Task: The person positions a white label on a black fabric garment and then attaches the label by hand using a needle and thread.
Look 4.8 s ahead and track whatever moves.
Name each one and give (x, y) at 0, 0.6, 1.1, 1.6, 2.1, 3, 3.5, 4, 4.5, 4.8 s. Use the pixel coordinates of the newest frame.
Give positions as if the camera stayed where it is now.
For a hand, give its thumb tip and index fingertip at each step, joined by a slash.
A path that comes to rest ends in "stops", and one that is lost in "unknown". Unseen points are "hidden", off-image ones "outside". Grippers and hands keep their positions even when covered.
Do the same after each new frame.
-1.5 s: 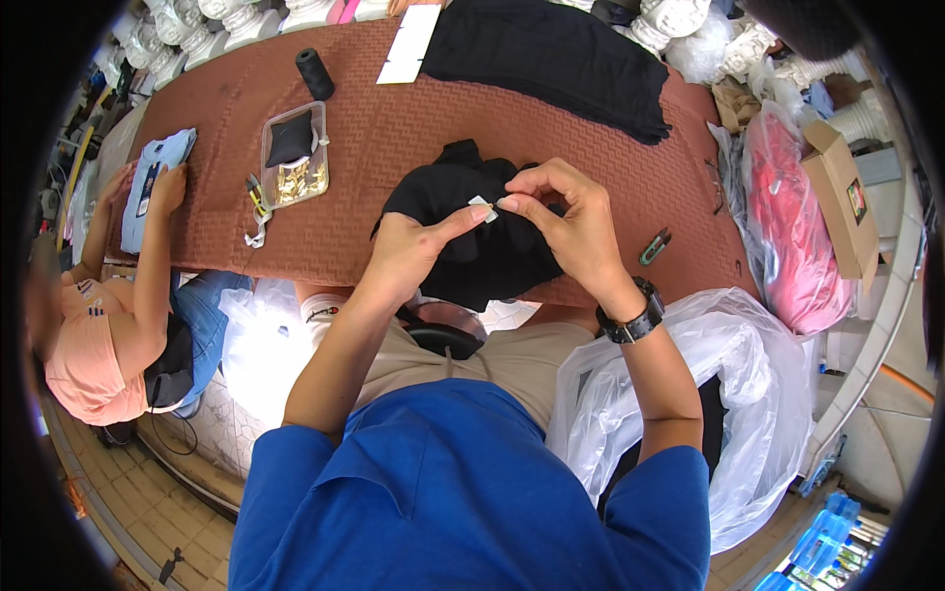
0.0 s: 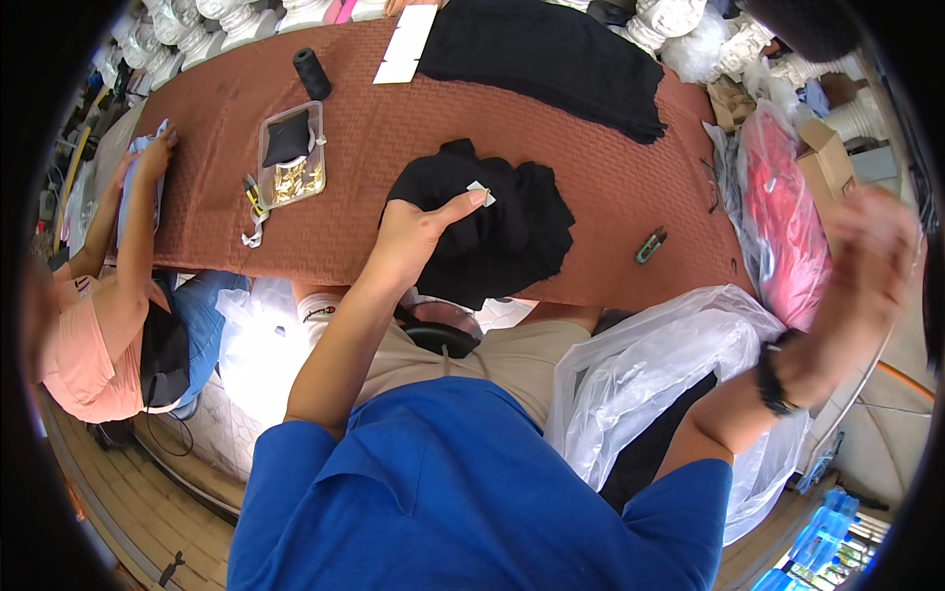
left hand: (481, 196)/(474, 187) (483, 206)/(477, 191) (481, 207)/(474, 194) (485, 203)/(478, 201) (489, 209)/(481, 205) (487, 205)/(478, 198) (475, 205)/(466, 201) (479, 207)/(471, 200) (481, 208)/(474, 203) (486, 205)/(478, 211)
right hand: (848, 204)/(845, 204) (519, 200)/(511, 191) (521, 199)/(511, 191) (522, 203)/(511, 191) (517, 207)/(511, 201) (505, 214)/(494, 203) unknown

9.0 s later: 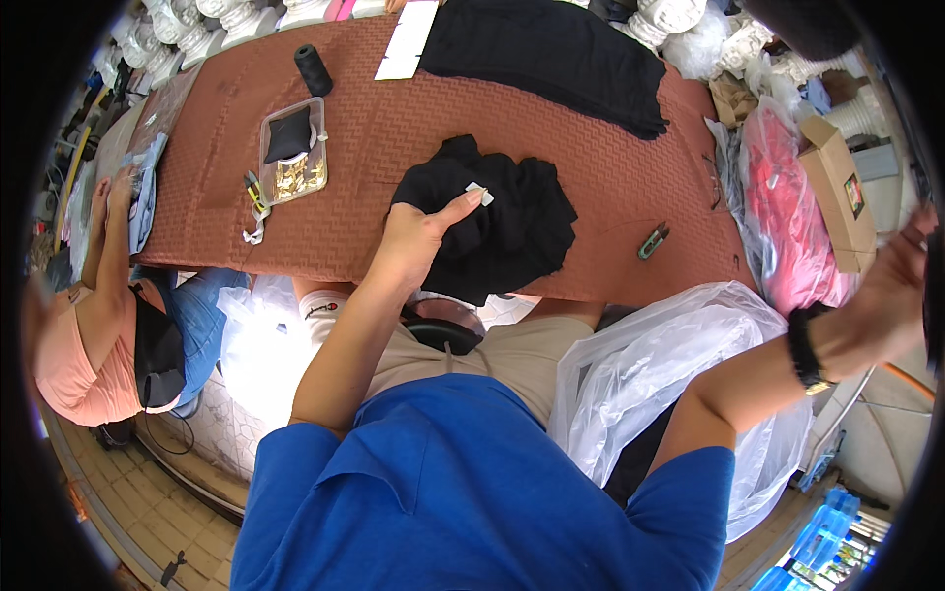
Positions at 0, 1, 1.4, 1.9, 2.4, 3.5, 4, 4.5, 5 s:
small white label: (480, 194) (487, 200) (486, 199) (486, 199) (487, 201) (485, 204) (491, 212) stops
left hand: (481, 195)/(474, 188) (485, 204)/(484, 195) (485, 203)/(480, 191) (484, 202)/(482, 196) (488, 206)/(481, 192) (485, 205)/(477, 200) (492, 216)/(485, 206) (491, 219)/(482, 198) (493, 221)/(482, 195)
right hand: (915, 204)/(912, 183) (512, 216)/(511, 199) (510, 212)/(508, 194) (508, 211)/(508, 195) (512, 213)/(507, 198) (510, 212)/(503, 198) (517, 215)/(509, 206) stops

